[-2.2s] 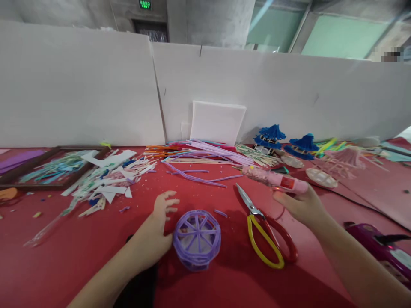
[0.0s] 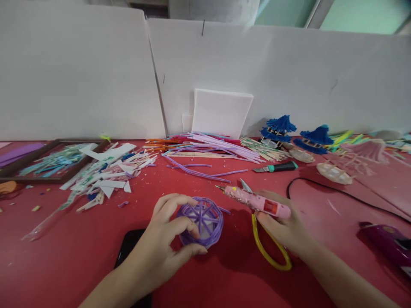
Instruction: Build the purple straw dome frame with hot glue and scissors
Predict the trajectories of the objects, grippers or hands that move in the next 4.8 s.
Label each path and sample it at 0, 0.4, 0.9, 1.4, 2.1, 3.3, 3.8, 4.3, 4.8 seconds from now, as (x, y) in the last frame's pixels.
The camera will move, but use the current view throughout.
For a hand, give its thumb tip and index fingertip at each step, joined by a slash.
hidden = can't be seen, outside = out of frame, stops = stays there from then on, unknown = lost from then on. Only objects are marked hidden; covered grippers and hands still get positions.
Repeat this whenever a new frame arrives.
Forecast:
purple straw dome frame: (200, 222) (201, 222) (201, 222) (201, 223) (193, 211) (193, 213) (191, 211) (188, 207) (192, 211)
pink hot glue gun: (256, 202) (256, 201) (256, 199) (257, 199) (265, 216) (269, 217) (270, 218) (270, 218) (270, 195)
left hand: (203, 243)/(195, 240) (202, 240)/(195, 241) (202, 237)/(195, 243) (213, 261)/(192, 199) (195, 224)/(175, 191) (195, 227)/(179, 194) (195, 225)/(175, 192) (194, 221)/(173, 190) (198, 227)/(174, 188)
right hand: (260, 212)/(255, 211) (261, 213)/(256, 212) (259, 211)/(261, 215) (260, 210)/(259, 213) (264, 221)/(253, 211) (267, 222)/(266, 227) (268, 220)/(269, 228) (270, 222)/(274, 230) (272, 203)/(265, 192)

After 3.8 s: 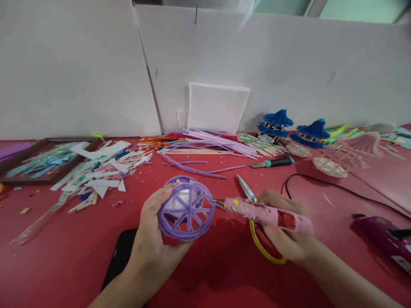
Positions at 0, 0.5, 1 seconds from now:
pink hot glue gun: (266, 215) (266, 215) (265, 191)
right hand: (264, 217)/(265, 225) (265, 219)/(269, 226) (268, 199)/(261, 188)

